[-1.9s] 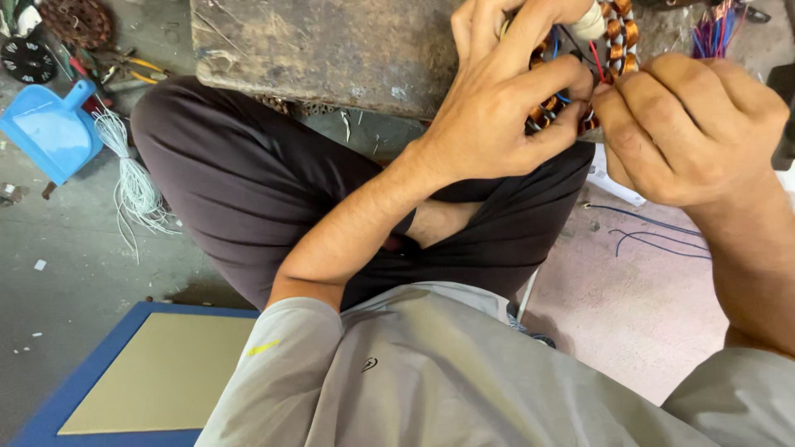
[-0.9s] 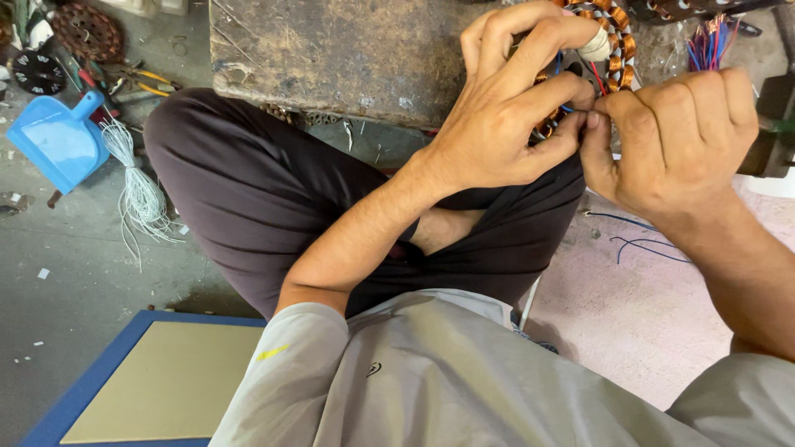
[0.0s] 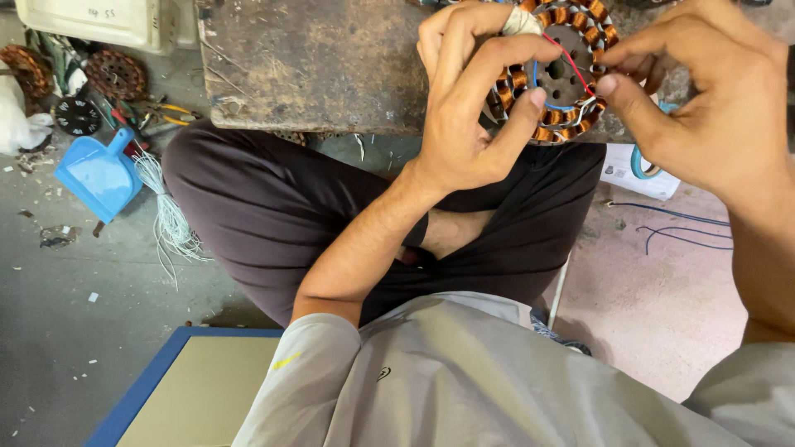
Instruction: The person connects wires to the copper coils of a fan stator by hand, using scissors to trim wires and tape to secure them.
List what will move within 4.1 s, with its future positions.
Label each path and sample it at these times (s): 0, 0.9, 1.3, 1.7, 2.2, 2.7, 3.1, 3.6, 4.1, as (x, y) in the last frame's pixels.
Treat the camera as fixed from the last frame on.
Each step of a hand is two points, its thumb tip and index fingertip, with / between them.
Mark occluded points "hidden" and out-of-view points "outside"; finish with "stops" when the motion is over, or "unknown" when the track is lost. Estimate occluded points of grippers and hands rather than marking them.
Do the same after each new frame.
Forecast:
copper-wound fan stator with lead wires: (551, 72) (553, 68) (552, 67) (550, 68) (555, 67) (560, 71) (552, 64) (550, 60) (548, 56)
left hand: (536, 93)/(547, 55) (494, 41)/(468, 32) (520, 59)/(483, 49) (523, 63)/(479, 62) (519, 63)/(482, 77) (512, 61)/(470, 74) (494, 68)/(438, 78) (495, 62)/(454, 78) (507, 70)/(467, 85)
right hand: (619, 80)/(627, 64) (608, 65)/(610, 57) (606, 69)/(623, 33) (606, 66)/(630, 36) (599, 73)/(625, 40) (558, 137)/(578, 112) (546, 124)/(562, 111) (570, 138)/(605, 114) (595, 109)/(614, 104)

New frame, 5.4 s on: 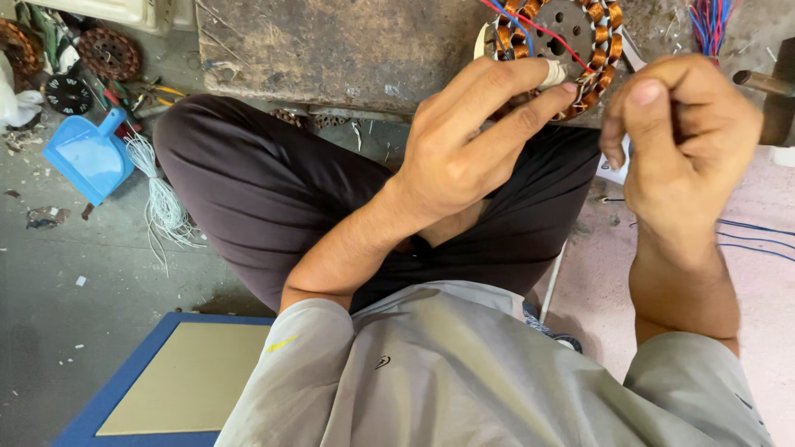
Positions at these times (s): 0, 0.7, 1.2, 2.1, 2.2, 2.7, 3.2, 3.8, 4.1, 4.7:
copper-wound fan stator with lead wires: (555, 47) (553, 58) (567, 60) (564, 68) (566, 68) (554, 67) stops
left hand: (542, 114)/(567, 82) (547, 113)/(563, 88) (567, 115)/(571, 96) (557, 119)/(567, 103) (557, 120)/(566, 100) (549, 114)/(562, 90) (547, 123)/(555, 100) (553, 126)/(553, 111) (557, 120)/(553, 105) (556, 122)/(558, 102)
right hand: (641, 89)/(626, 116) (606, 114)/(594, 111) (611, 115)/(602, 103) (619, 116)/(606, 95) (617, 120)/(605, 97) (597, 145)/(577, 120) (622, 142)/(592, 124) (607, 114)/(610, 108) (586, 144)/(593, 141) (591, 148)/(597, 141)

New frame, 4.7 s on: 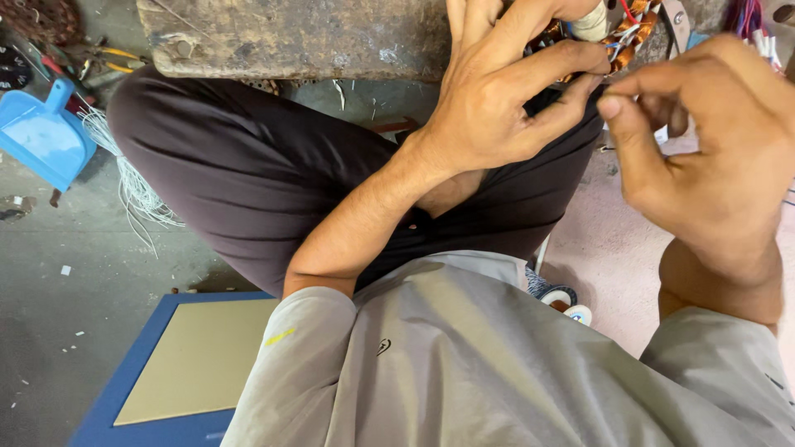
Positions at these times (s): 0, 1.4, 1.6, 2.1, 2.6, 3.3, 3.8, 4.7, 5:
right hand: (625, 110)/(633, 103) (621, 104)/(633, 98) (647, 86)/(652, 72) (634, 102)/(640, 91) (636, 103)/(641, 92) (644, 82)/(650, 67) (639, 89)/(642, 78) (639, 99)/(646, 90) (632, 105)/(637, 96)

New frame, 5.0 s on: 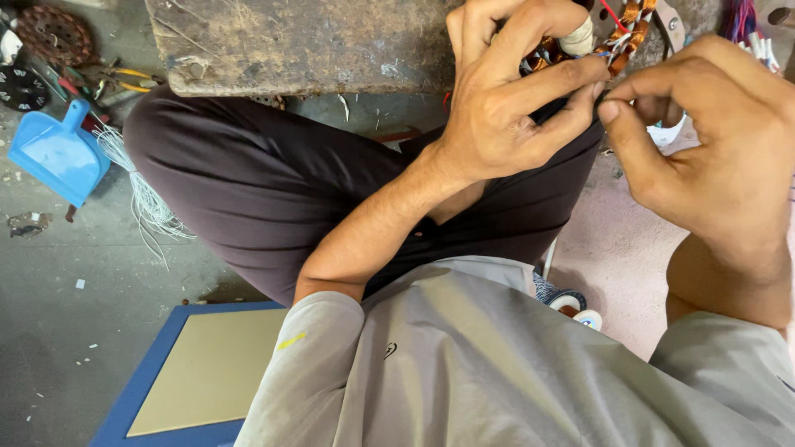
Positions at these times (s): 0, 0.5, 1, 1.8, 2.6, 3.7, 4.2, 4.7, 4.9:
copper-wound fan stator with lead wires: (584, 24) (582, 30) (582, 29) (641, 7) (627, 41) (605, 57) (611, 42) (623, 40) (627, 47)
blue-handled scissors: (673, 22) (673, 22) (673, 22) (727, 35) (709, 270) (707, 299) (769, 112) outside outside
left hand: (595, 92)/(599, 66) (593, 96)/(597, 71) (592, 97)/(598, 72) (628, 102)/(635, 85) (604, 106)/(604, 103) (588, 108)/(591, 102) (592, 118)/(601, 106) (598, 128)/(609, 115) (597, 135)/(610, 118)
right hand: (629, 107)/(634, 98) (633, 106)/(637, 96) (632, 97)/(636, 83) (714, 114)/(738, 87) (663, 262)/(581, 254) (654, 267)/(599, 291) (675, 133)/(707, 116) (664, 128)/(654, 118) (662, 141)/(647, 127)

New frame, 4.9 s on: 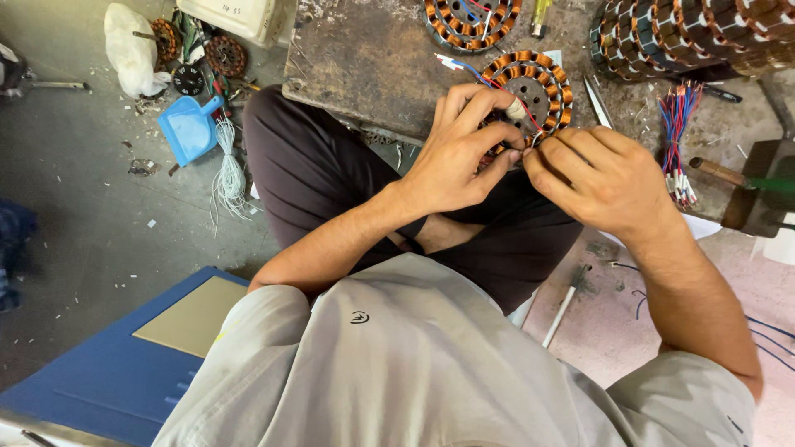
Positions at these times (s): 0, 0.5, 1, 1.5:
right hand: (547, 169)/(531, 151) (532, 157)/(539, 151) stops

